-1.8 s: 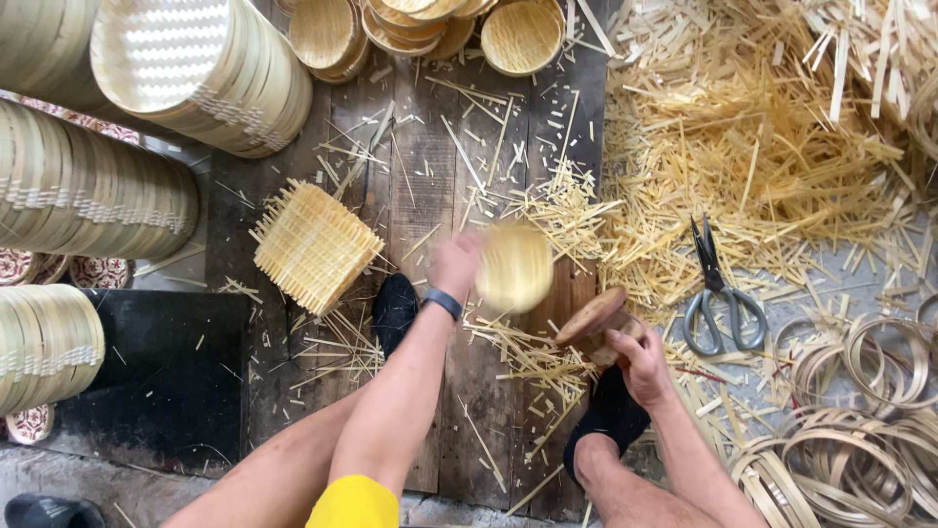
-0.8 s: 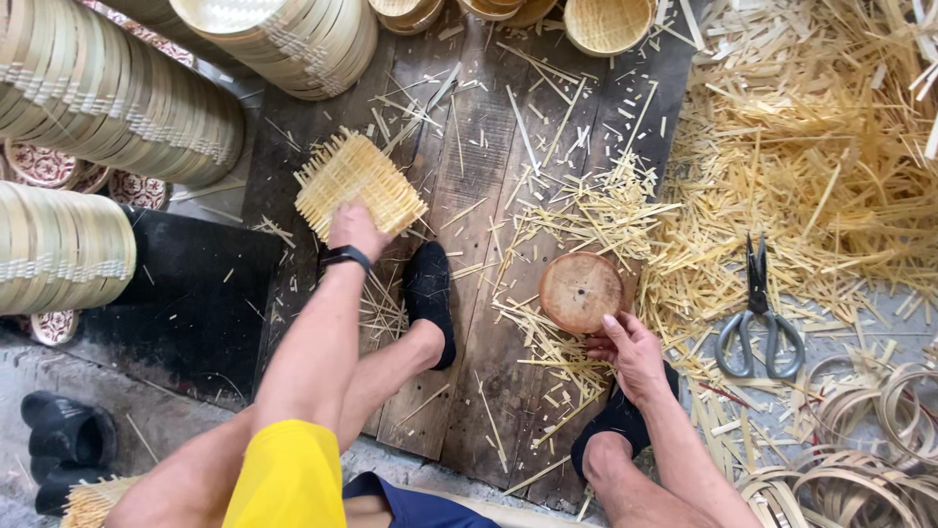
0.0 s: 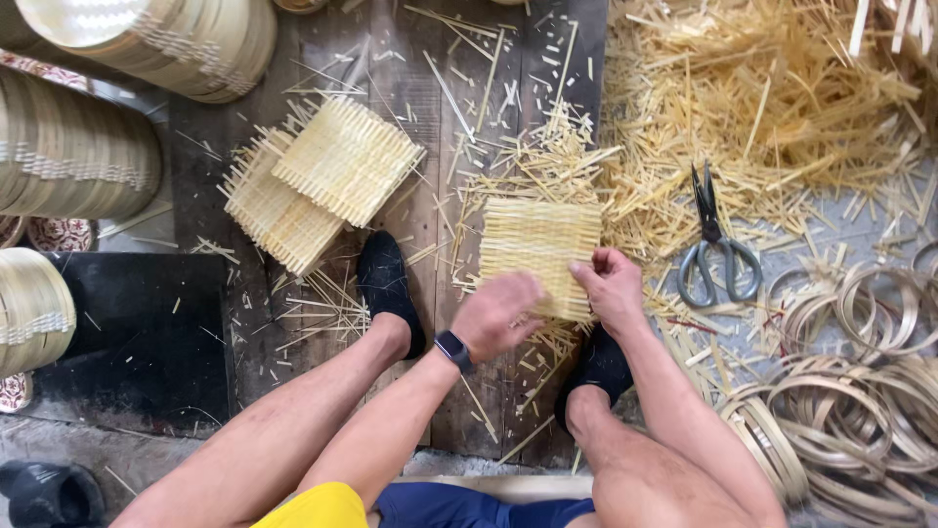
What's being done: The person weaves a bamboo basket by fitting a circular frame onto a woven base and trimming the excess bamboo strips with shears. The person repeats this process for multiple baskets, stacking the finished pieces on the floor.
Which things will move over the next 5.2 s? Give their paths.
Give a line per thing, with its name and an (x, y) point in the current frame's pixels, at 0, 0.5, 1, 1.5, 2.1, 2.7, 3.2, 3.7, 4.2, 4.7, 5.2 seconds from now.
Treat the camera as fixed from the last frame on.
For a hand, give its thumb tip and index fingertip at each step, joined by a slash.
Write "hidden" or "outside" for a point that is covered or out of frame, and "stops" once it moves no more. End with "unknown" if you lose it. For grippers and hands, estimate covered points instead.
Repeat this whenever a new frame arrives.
thin bamboo ring: hidden hidden hidden (593, 303) (585, 320) (576, 343) (591, 261) (553, 253) (536, 248) stops
left hand: (537, 312)/(536, 286) (482, 260)/(476, 248) (438, 217)/(415, 199) (538, 224)/(553, 235) (550, 241)/(565, 254) (532, 219)/(528, 277) (542, 191)/(545, 219) (511, 186)/(509, 211) (500, 237)/(493, 229) (501, 236)/(493, 234) (507, 233)/(497, 228)
right hand: (571, 263)/(577, 255) (570, 257)/(584, 247) (751, 316)/(753, 315) (646, 259)/(647, 239) (572, 285)/(579, 257) (554, 293)/(557, 283) (661, 205)/(636, 237) (614, 211)/(610, 250) (579, 241)/(584, 236) stops

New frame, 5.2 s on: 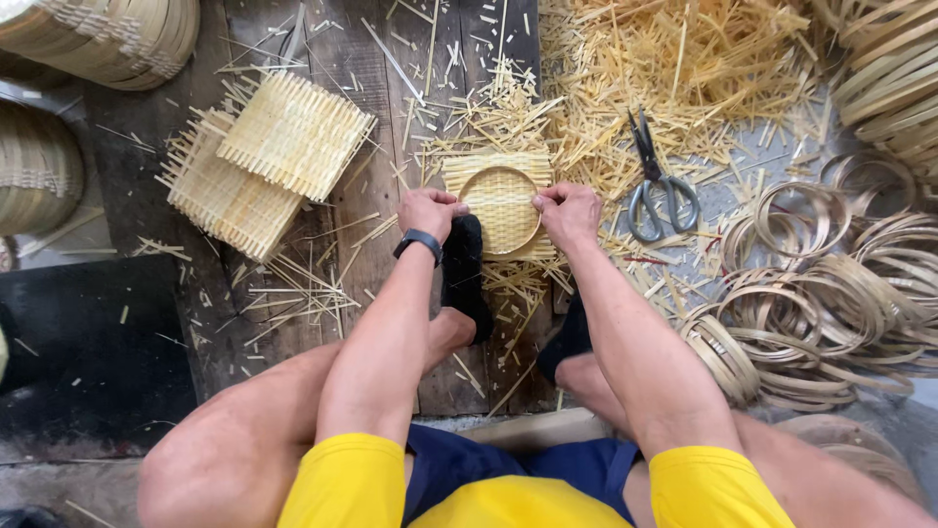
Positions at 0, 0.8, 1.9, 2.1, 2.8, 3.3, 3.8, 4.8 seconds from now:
round wooden mold with handle: hidden hidden (501, 186) (493, 204) (486, 217) (485, 215) (497, 211) (504, 214)
woven bamboo mat: (500, 205) (512, 199) (525, 205) (512, 189) (507, 177) (500, 170) (505, 170) (517, 166)
large metal shears: (652, 175) (652, 175) (652, 175) (652, 175) (639, 279) (638, 164) (555, 244) (577, 204)
heap of bamboo trimmings: (645, 73) (645, 73) (645, 73) (645, 73) (645, 73) (684, 39) (703, 30) (703, 30)
left hand: (466, 201)/(455, 198) (513, 168)/(510, 165) (501, 194)/(500, 167) (482, 234)/(489, 231) (500, 237)/(497, 194) (501, 244)/(473, 193) (510, 237)/(488, 188) (511, 239)/(501, 184)
right hand: (534, 196)/(540, 191) (488, 245)/(486, 263) (665, 153)/(688, 159) (669, 206)/(678, 202) (635, 310)/(639, 294) (623, 175)/(640, 192) (540, 266)/(549, 285) (579, 218)/(614, 216)

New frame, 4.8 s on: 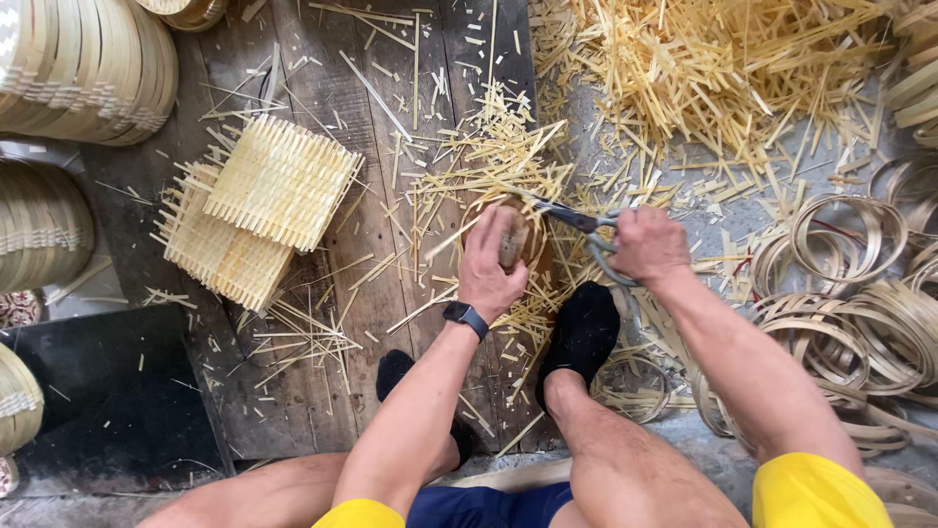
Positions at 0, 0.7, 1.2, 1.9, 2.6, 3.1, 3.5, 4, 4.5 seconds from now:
round wooden mold with handle: (509, 238) (511, 243) (503, 234) (511, 234) (503, 237) (500, 238) (505, 240) (505, 239) (516, 259)
woven bamboo mat: (507, 216) (504, 219) (499, 215) (506, 213) (504, 226) (501, 226) (506, 229) (506, 228) (520, 231)
large metal shears: (588, 223) (571, 220) (571, 219) (576, 220) (596, 219) (592, 218) (595, 220) (618, 207) (653, 195)
left hand: (519, 261)/(503, 207) (499, 268)/(524, 223) (518, 266)/(528, 231) (515, 259)/(503, 214) (524, 265)/(520, 225) (517, 268)/(520, 230) (519, 285)/(523, 250) (514, 274)/(518, 243) (505, 217)/(506, 207)
right hand: (593, 232)/(631, 228) (598, 226)/(620, 224) (593, 227)/(614, 215) (594, 239)/(627, 221) (607, 233)/(639, 224) (607, 235)/(635, 223) (621, 229)/(635, 229) (620, 228)/(646, 238) (546, 237)/(547, 228)

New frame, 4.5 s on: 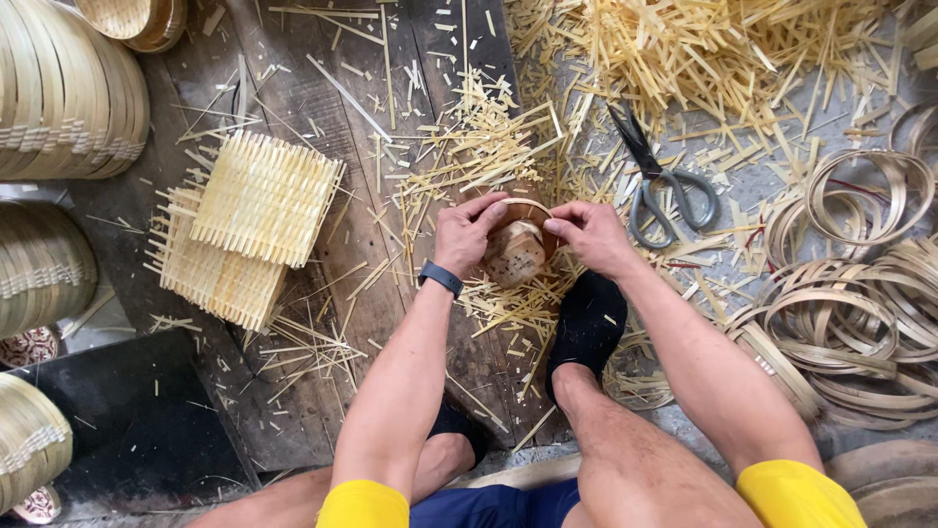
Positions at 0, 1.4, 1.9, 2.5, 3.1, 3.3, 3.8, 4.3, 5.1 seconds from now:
round wooden mold with handle: (516, 249) (528, 247) (573, 242) (516, 243) (498, 230) (497, 231) (492, 238) hidden hidden
woven bamboo mat: (517, 220) (502, 235) (405, 155) hidden hidden hidden hidden hidden hidden
woven bamboo mat: (267, 198) (267, 198) (267, 198) (267, 198) (268, 192) (268, 189) (390, 211) (476, 241) (478, 235)
woven bamboo mat: hidden hidden hidden hidden hidden hidden (324, 179) (398, 175) (398, 175)
thin bamboo ring: (516, 229) (501, 240) (405, 155) hidden hidden hidden hidden hidden hidden
left hand: (501, 206)/(502, 196) (504, 220)/(507, 209) (341, 131)/(384, 132) (491, 225)/(484, 213) (324, 226)/(285, 200) (327, 232)/(297, 209) (428, 258)/(442, 241) (460, 265)/(425, 239) (443, 249)/(423, 230)
right hand: (544, 224)/(545, 213) (517, 266)/(541, 243) (596, 258)/(581, 234) (547, 230)/(538, 218) (541, 238)/(538, 246) (540, 237)/(536, 247) (576, 217)/(545, 219) (532, 235)/(540, 227) (593, 192)/(599, 189)

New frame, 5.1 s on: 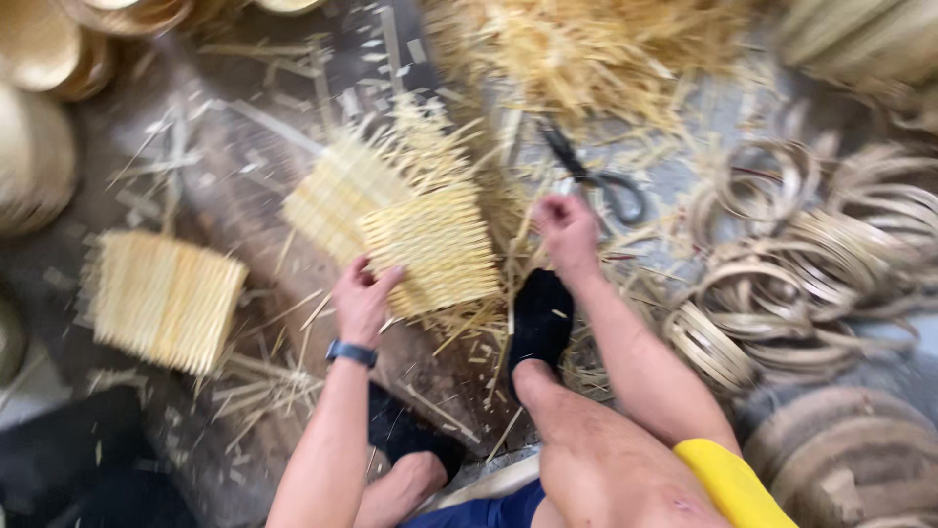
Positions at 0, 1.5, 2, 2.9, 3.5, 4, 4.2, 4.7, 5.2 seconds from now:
thin bamboo ring: hidden (672, 235) (577, 246) (473, 205) (509, 264) (462, 336) (470, 324) (411, 221) (447, 248)
thin bamboo ring: hidden (700, 207) (669, 175) (719, 193) stops
left hand: (398, 270)/(378, 254) (568, 228)/(577, 208) (509, 224)/(527, 220) (461, 235)/(472, 225) (515, 328)/(507, 327) (343, 190)/(390, 284) (341, 207)/(390, 276) (289, 194)/(331, 204) (368, 194)/(379, 221)
right hand: (534, 200)/(539, 197) (689, 299)/(661, 289) (669, 260)/(682, 251) (857, 258)/(907, 270) (534, 238)/(528, 219) (417, 280)/(415, 275) (418, 264)/(404, 258) (489, 159)/(449, 176) (487, 167)/(512, 210)

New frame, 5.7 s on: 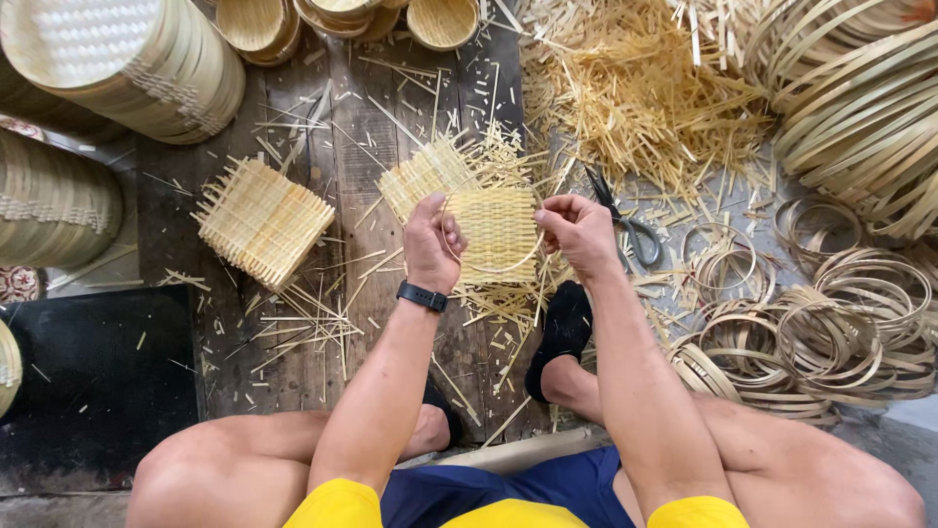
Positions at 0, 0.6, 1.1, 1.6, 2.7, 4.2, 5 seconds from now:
woven bamboo mat: (492, 235) (492, 235) (492, 235) (492, 235) (496, 243) (498, 266) (498, 266)
woven bamboo mat: (425, 182) (425, 182) (425, 182) (425, 182) (425, 182) (442, 197) (277, 218)
thin bamboo ring: (494, 230) (487, 246) (487, 243) (490, 246) (493, 251) (498, 267) (498, 267)
large metal shears: (616, 217) (616, 217) (616, 217) (616, 217) (616, 217) (614, 234) (621, 272)
left hand: (438, 195)/(438, 204) (452, 240)/(446, 237) (454, 240)/(450, 235) (458, 229)/(451, 233) (495, 204)/(495, 208) (440, 203)/(395, 147) (371, 242)/(329, 221)
right hand: (537, 211)/(538, 208) (521, 236)/(526, 228) (519, 232)/(525, 226) (520, 234)/(527, 228) (481, 278)/(477, 295) (621, 278)/(650, 247) (606, 302)/(613, 284)

